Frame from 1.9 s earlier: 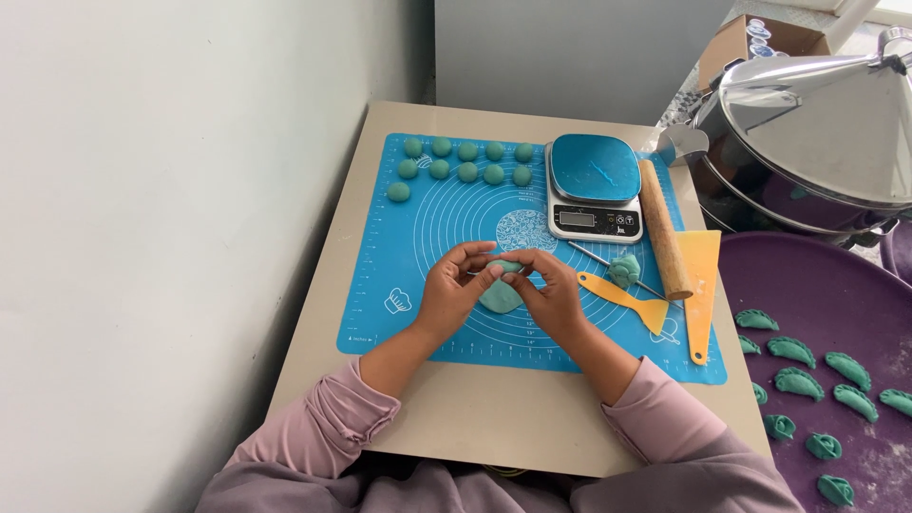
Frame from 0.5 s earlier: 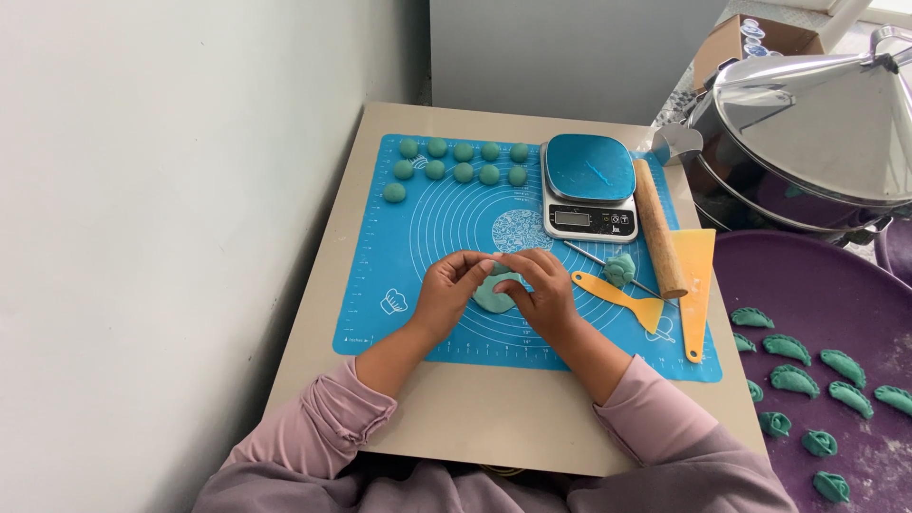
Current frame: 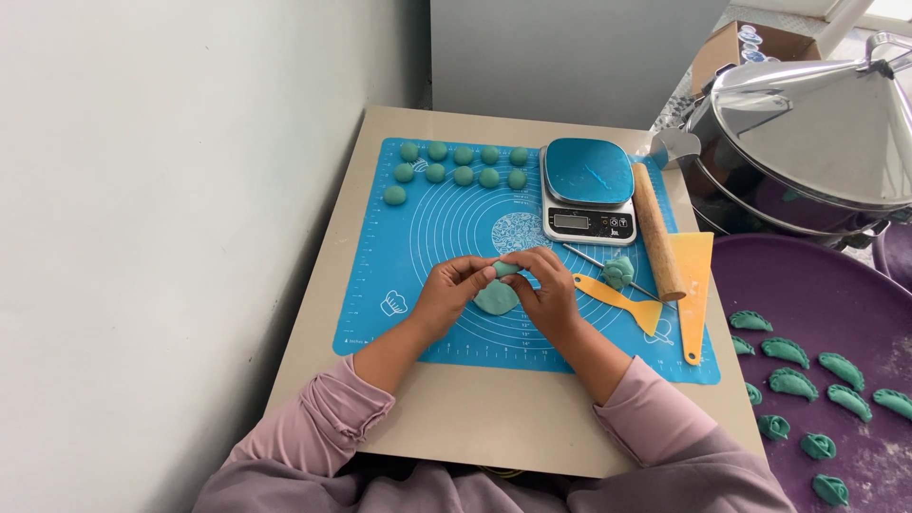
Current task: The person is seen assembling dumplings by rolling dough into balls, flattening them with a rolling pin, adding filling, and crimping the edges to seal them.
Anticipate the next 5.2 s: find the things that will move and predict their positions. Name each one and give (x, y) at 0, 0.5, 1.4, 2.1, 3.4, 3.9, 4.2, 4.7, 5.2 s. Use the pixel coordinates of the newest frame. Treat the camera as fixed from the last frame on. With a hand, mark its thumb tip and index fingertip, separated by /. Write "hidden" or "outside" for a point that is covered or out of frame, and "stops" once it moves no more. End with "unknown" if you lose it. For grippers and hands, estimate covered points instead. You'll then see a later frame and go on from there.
flat green dough wrapper: (496, 296) (496, 296) (496, 296) (496, 296) (502, 288) (505, 290) (503, 291) (481, 267) (482, 275)
small green dough filling piece: (504, 269) (503, 267) (494, 275) (494, 270) (522, 245) (523, 245) (524, 245) (527, 246) (521, 250)
left hand: (497, 267)/(501, 257) (489, 261)/(494, 263) (506, 278)/(500, 269) (499, 273)/(501, 273) (500, 271)/(496, 251) (509, 272)/(506, 259) (501, 289)/(505, 275) (475, 254)/(488, 250) (455, 247)/(483, 256)
right hand: (499, 271)/(501, 256) (498, 271)/(502, 258) (493, 275)/(497, 266) (495, 271)/(491, 258) (515, 247)/(516, 241) (518, 246)/(517, 239) (518, 246)/(517, 239) (522, 247)/(516, 241) (514, 252)/(511, 243)

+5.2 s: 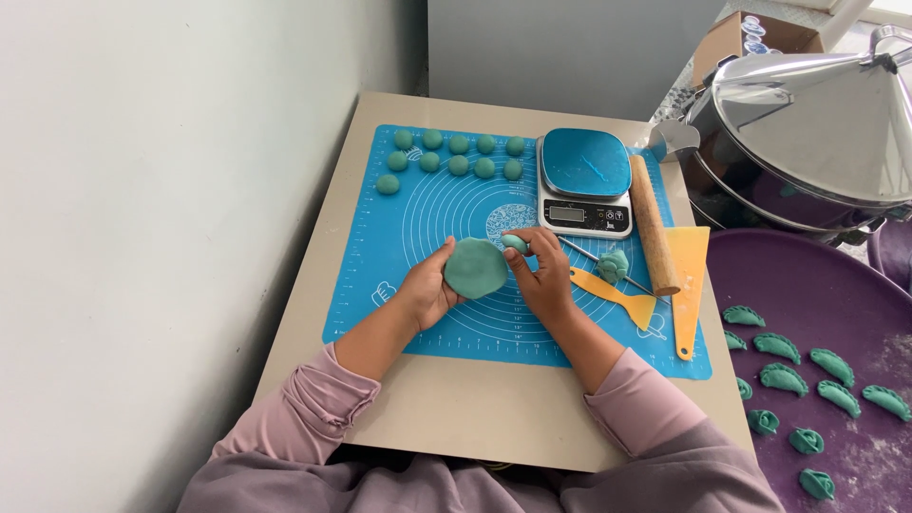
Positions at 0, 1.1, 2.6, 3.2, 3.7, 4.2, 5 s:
flat green dough wrapper: (475, 268) (474, 259) (467, 268) (462, 253) (468, 266) (466, 268) (453, 251)
small green dough filling piece: (514, 244) (482, 256) (503, 243) (503, 245) (490, 255) stops
left hand: (448, 239)/(477, 249) (450, 237)/(486, 236) (472, 270)/(471, 246) (468, 248)/(471, 241) (451, 231)/(477, 241) (453, 235)/(471, 245) (445, 242)/(446, 234)
right hand: (507, 246)/(505, 236) (475, 265)/(485, 245) (506, 245)/(500, 234) (505, 247)/(501, 235) (492, 258)/(489, 244) stops

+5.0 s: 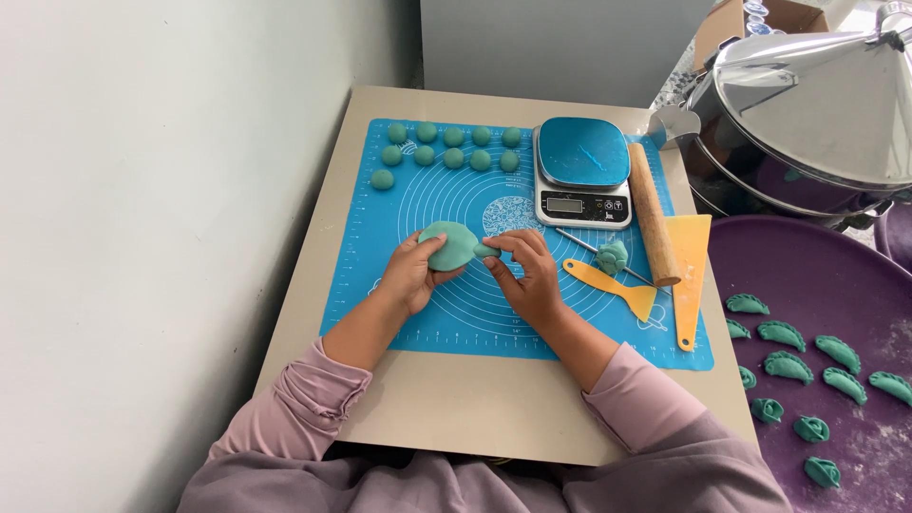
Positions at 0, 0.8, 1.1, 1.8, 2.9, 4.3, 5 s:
flat green dough wrapper: (449, 247) (457, 243) (466, 258) (461, 247) (463, 269) (466, 269) (467, 276)
left hand: (441, 237)/(442, 229) (447, 228)/(451, 231) (471, 259)/(464, 234) (460, 245)/(483, 229) (449, 233)/(478, 238) (460, 242)/(475, 246) (464, 245)/(476, 246)

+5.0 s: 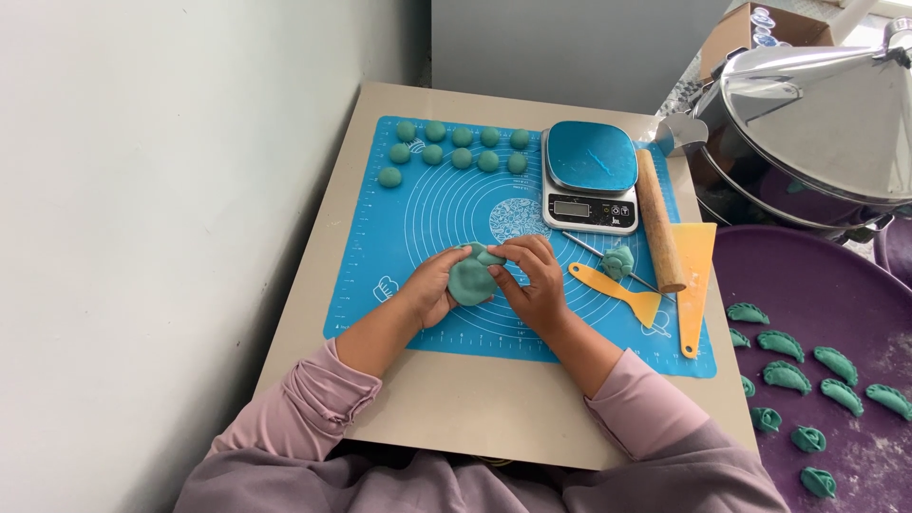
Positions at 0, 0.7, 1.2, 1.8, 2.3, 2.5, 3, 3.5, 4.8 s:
flat green dough wrapper: (473, 276) (474, 268) (474, 266) (473, 260) (470, 257) (466, 254) (472, 256) (479, 263) (483, 265)
small green dough filling piece: (490, 258) (490, 254) (480, 264) (482, 262) (476, 261) (471, 257) (479, 264) (482, 265) hidden
left hand: (471, 246)/(483, 247) (457, 231)/(487, 244) (464, 233)/(492, 238) (486, 263)/(484, 230) (483, 265)/(480, 227) (481, 260)/(476, 224) (479, 255)/(485, 231) (499, 275)/(504, 250) (492, 258)/(502, 247)
right hand: (491, 262)/(488, 247) (490, 260)/(495, 242) (478, 269)/(482, 258) (477, 271)/(480, 253) (474, 275)/(480, 246) (463, 293)/(470, 259) (476, 279)/(481, 275) (495, 255)/(499, 253) (492, 257)/(499, 247)

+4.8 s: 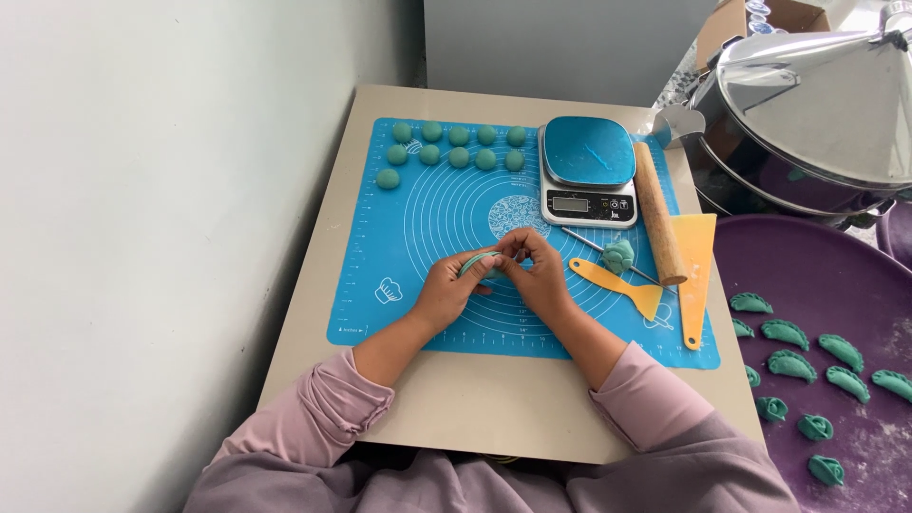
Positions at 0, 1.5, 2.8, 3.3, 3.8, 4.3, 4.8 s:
left hand: (491, 256)/(500, 245) (479, 247)/(485, 230) (465, 236)/(482, 233) (476, 244)/(488, 231) (489, 257)/(488, 235) (491, 266)/(478, 225) (501, 275)/(485, 228)
right hand: (491, 255)/(498, 245) (486, 254)/(495, 249) (492, 246)/(496, 243) (490, 254)/(491, 247) (515, 232)/(495, 242) (495, 250)/(494, 257) (497, 248)/(495, 254)

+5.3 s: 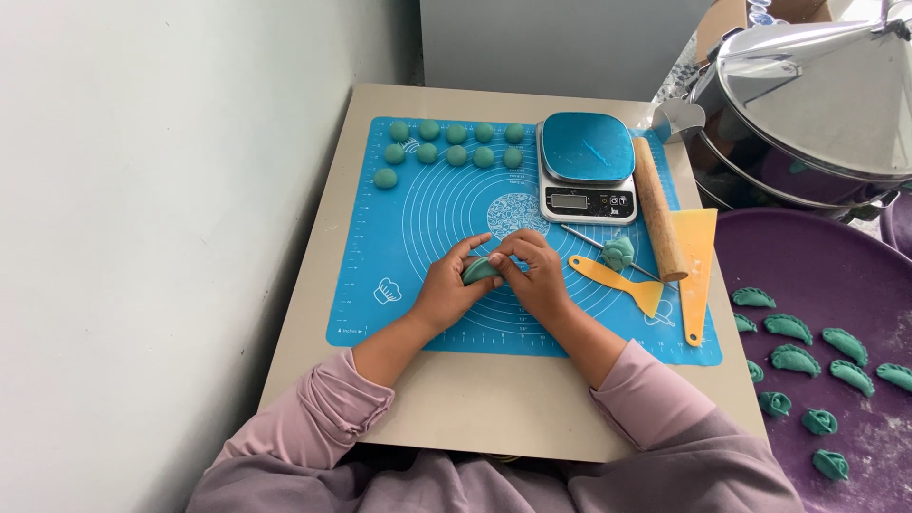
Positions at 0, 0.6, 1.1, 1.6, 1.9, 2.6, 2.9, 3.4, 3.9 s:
right hand: (492, 250)/(487, 255) (541, 252)/(519, 277) (549, 231)/(541, 208) (552, 235)/(552, 222) (544, 232)/(556, 233) (532, 231)/(536, 227) (486, 256)/(484, 246) (502, 243)/(490, 243) (509, 239)/(494, 242)

